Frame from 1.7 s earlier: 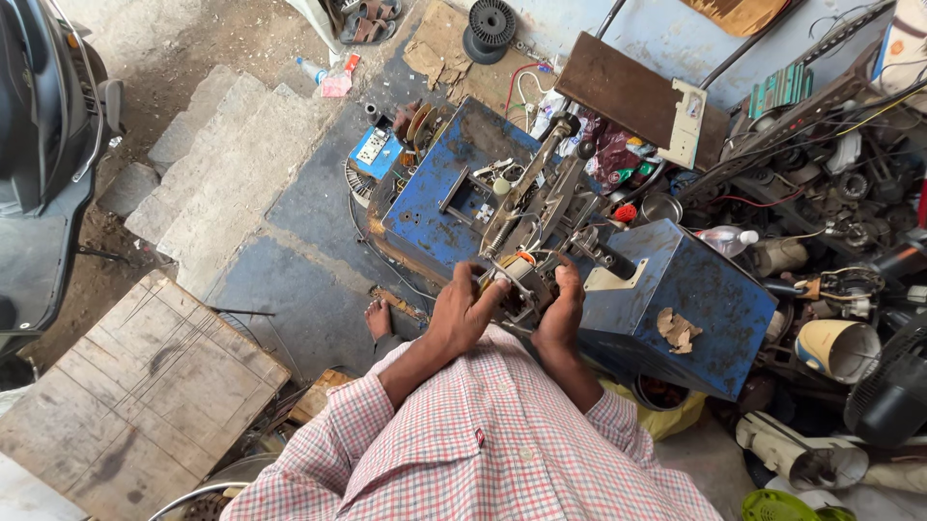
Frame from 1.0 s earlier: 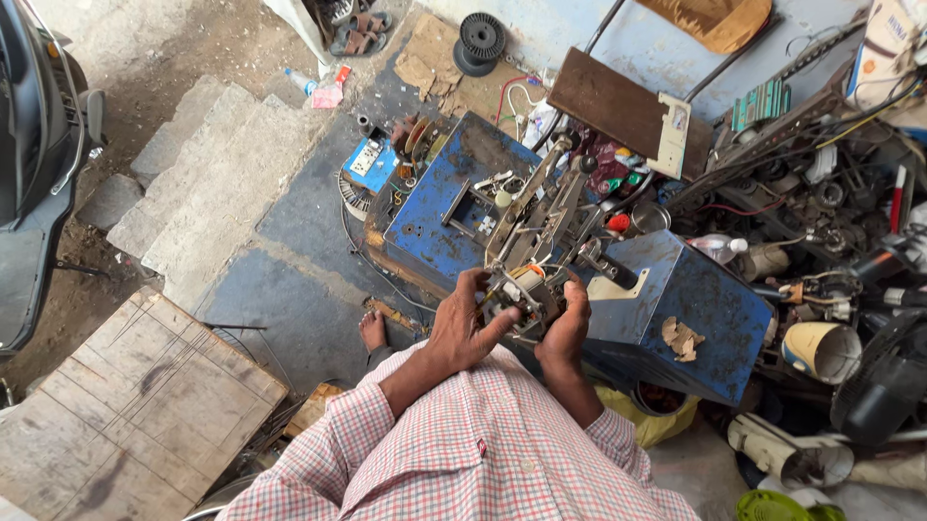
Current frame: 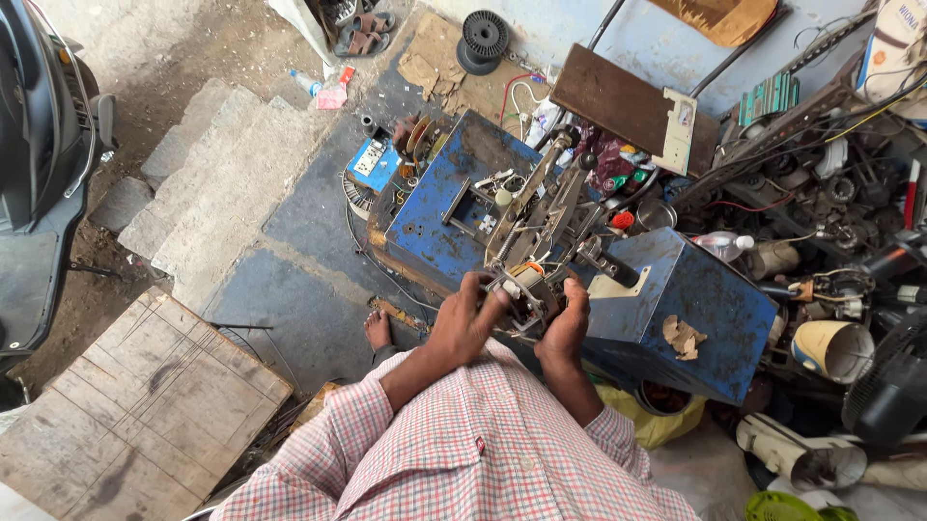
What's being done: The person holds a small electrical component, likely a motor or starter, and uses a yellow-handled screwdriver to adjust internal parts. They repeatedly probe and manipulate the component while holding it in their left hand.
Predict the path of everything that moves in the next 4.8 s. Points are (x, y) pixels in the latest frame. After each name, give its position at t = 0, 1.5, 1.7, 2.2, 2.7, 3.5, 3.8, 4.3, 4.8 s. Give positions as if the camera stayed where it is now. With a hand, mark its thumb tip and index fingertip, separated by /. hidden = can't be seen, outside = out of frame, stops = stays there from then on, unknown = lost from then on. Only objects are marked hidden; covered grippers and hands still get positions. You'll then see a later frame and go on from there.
small metal electric motor: (527, 297) (428, 298) (426, 298) (432, 291) (404, 333) (367, 296) (480, 333) (545, 379) (545, 365)
left hand: (512, 299)/(489, 272) (410, 326)/(370, 249) (407, 332)/(364, 240) (385, 327)/(354, 240) (345, 369)/(336, 264) (230, 342)/(230, 189) (390, 387)/(355, 238) (484, 454)/(412, 279) (517, 464)/(435, 270)
right hand: (576, 273)/(555, 253) (504, 263)/(486, 229) (513, 260)/(488, 222) (524, 254)/(493, 216) (523, 277)/(470, 244) (524, 236)/(475, 192) (627, 279)/(561, 229) (690, 329)/(617, 275) (695, 318)/(622, 260)

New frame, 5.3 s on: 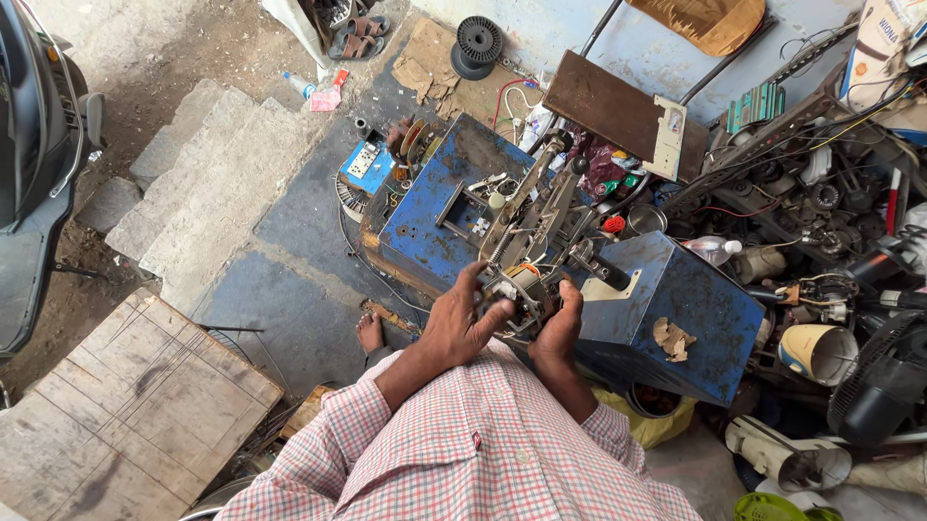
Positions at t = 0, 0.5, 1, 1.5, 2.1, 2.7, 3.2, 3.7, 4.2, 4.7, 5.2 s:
small metal electric motor: (520, 297) (520, 306) (519, 291) (515, 293) (507, 294) (490, 286) (539, 319) (576, 301) (611, 331) (602, 262) (594, 285)
yellow-handled screwdriver: hidden hidden hidden hidden hidden hidden (462, 346) (359, 360) (377, 342) (392, 289) (390, 309)
left hand: (509, 306)/(483, 261) (503, 312)/(484, 271) (508, 305)/(482, 255) (498, 300)/(482, 263) (492, 308)/(466, 259) (467, 302)/(450, 263) (499, 370)/(490, 303) (350, 336)/(366, 324) (367, 323)/(384, 310) (386, 272)/(399, 263) (384, 292)/(398, 283)
right hand: (570, 281)/(550, 263) (569, 290)/(549, 271) (567, 277)/(546, 259) (564, 280)/(543, 262) (555, 283)/(533, 264) (542, 273)/(521, 256) (595, 303)/(571, 280) (599, 295)/(546, 264) (609, 303)/(573, 277) (611, 245)/(580, 210) (600, 266)/(572, 239)

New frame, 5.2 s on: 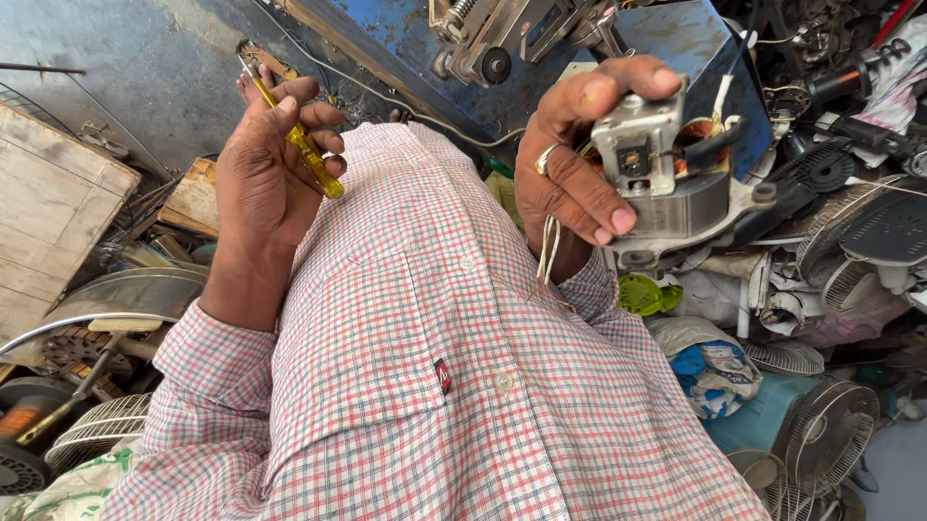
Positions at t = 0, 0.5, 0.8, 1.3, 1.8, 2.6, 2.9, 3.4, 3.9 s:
small metal electric motor: (671, 181) (641, 176) (630, 194) (566, 180) (448, 203) (476, 227) (486, 229) (483, 231) (496, 224)
yellow-handled screwdriver: (295, 133) (286, 147) (286, 147) (281, 141) (344, 182) (348, 319) (376, 320) (373, 324) (399, 321)
left hand: (281, 103)/(305, 85) (273, 120)/(297, 98) (270, 119)/(295, 97) (280, 110)/(297, 89) (387, 207)/(381, 148) (446, 264)/(439, 228) (473, 254)/(465, 242) (473, 260)/(463, 245) (482, 252)/(481, 233)
right hand: (683, 140)/(672, 91) (650, 129)/(619, 80) (649, 118)/(601, 78) (671, 131)/(562, 82) (488, 184)/(440, 109) (506, 221)/(455, 137) (517, 226)/(458, 139) (540, 218)/(455, 141) (508, 212)/(460, 143)

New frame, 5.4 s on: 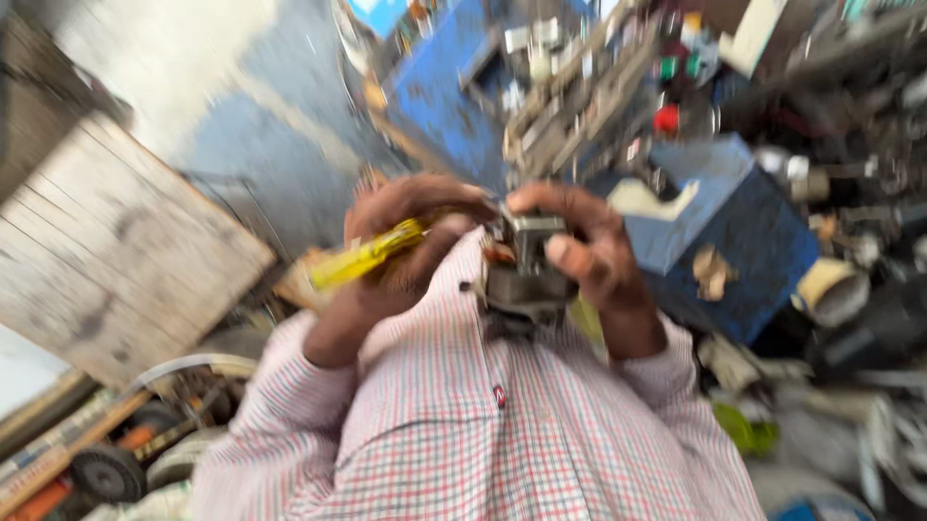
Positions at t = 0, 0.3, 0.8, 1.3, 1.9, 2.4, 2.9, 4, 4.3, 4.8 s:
small metal electric motor: (524, 275) (524, 272) (518, 285) (458, 67) (475, 63) (488, 95) (469, 116) (481, 176) (473, 201) (467, 208)
yellow-handled screwdriver: (388, 245) (417, 262) (347, 319) (367, 58) (385, 102) (416, 150) (386, 181) (402, 235) (392, 258) (388, 263)
left hand: (464, 219)/(472, 193) (470, 242)/(454, 181) (391, 242)/(384, 220) (459, 91)/(361, 3) (465, 121)/(390, 46) (489, 157)/(413, 103) (454, 183)/(397, 120) (470, 252)/(425, 176) (455, 278)/(415, 199) (448, 281)/(413, 197)
right hand: (559, 250)/(522, 208) (564, 247)/(524, 200) (588, 258)/(523, 185) outside (570, 6)/outside (570, 29)/outside (549, 67)/outside (559, 150)/(497, 58) (546, 183)/(483, 87) (546, 184)/(484, 101)

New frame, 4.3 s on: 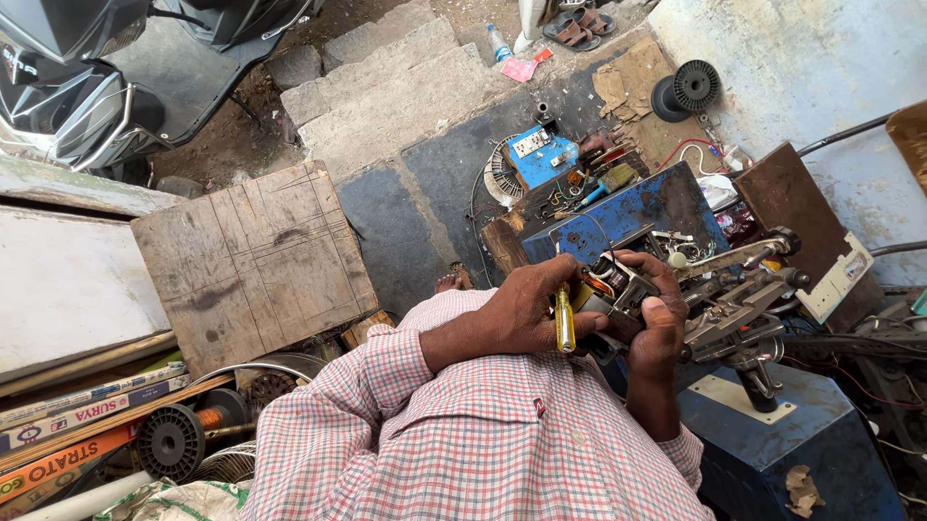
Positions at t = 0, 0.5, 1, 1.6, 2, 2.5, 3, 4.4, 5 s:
small metal electric motor: (610, 302) (602, 305) (608, 299) (611, 279) (611, 283) (589, 288) (574, 286) (570, 296) (565, 300)
yellow-handled screwdriver: (562, 313) (557, 314) (563, 303) (568, 285) (569, 286) (509, 255) (501, 259) (539, 280) (543, 275)
left hand: (597, 330)/(579, 292) (591, 331)/(577, 291) (598, 320)/(579, 285) (604, 300)/(581, 268) (605, 302)/(580, 275) (537, 249)/(545, 231) (540, 247)/(548, 224) (567, 298)/(575, 264) (568, 284)/(581, 258)
right hand: (647, 308)/(628, 258) (643, 309)/(623, 263) (644, 300)/(625, 255) (648, 282)/(627, 241) (645, 286)/(624, 242) (635, 279)/(612, 243) (613, 277)/(593, 241) (584, 301)/(576, 254) (579, 300)/(571, 253)

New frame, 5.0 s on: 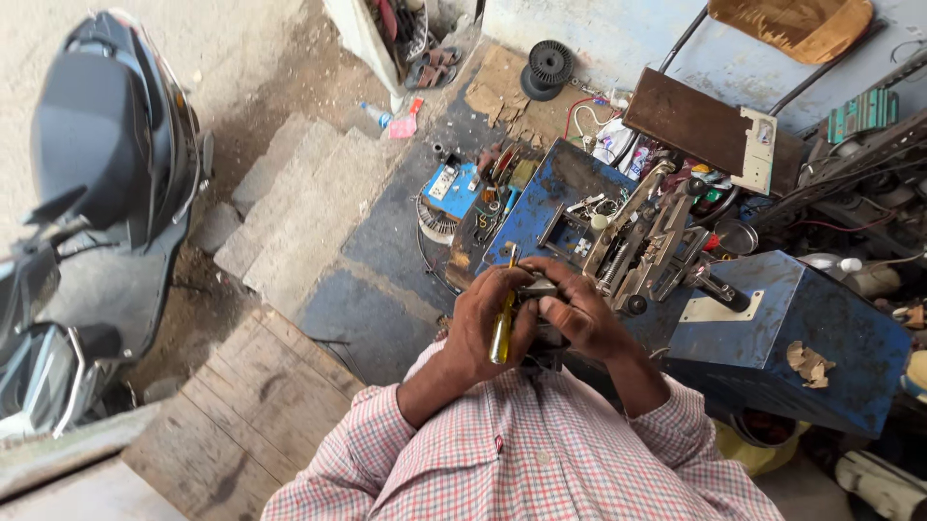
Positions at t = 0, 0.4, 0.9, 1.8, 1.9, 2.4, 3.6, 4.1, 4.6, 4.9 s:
small metal electric motor: (539, 318) (536, 314) (579, 271) (549, 242) (545, 231) (503, 238) (688, 282) (693, 286) (612, 275) (614, 281)
yellow-handled screwdriver: (504, 311) (463, 285) (383, 309) (395, 312) (400, 314) (394, 305) (645, 329) (646, 330) (538, 310) (497, 308)
left hand: (530, 306)/(527, 278) (505, 278)/(498, 250) (399, 298)/(397, 292) (378, 322)/(389, 308) (389, 322)/(397, 307) (405, 319)/(400, 296) (668, 331)/(657, 298) (665, 334)/(654, 295) (553, 320)/(550, 284) (524, 322)/(524, 296)
right hand: (552, 311)/(524, 270) (569, 275)/(529, 271) (615, 244)/(562, 228) (600, 208)/(546, 200) (597, 202)/(545, 189) (553, 212)/(500, 197) (738, 261)/(694, 243) (745, 260)/(699, 246) (681, 268)/(638, 253) (665, 282)/(601, 253)

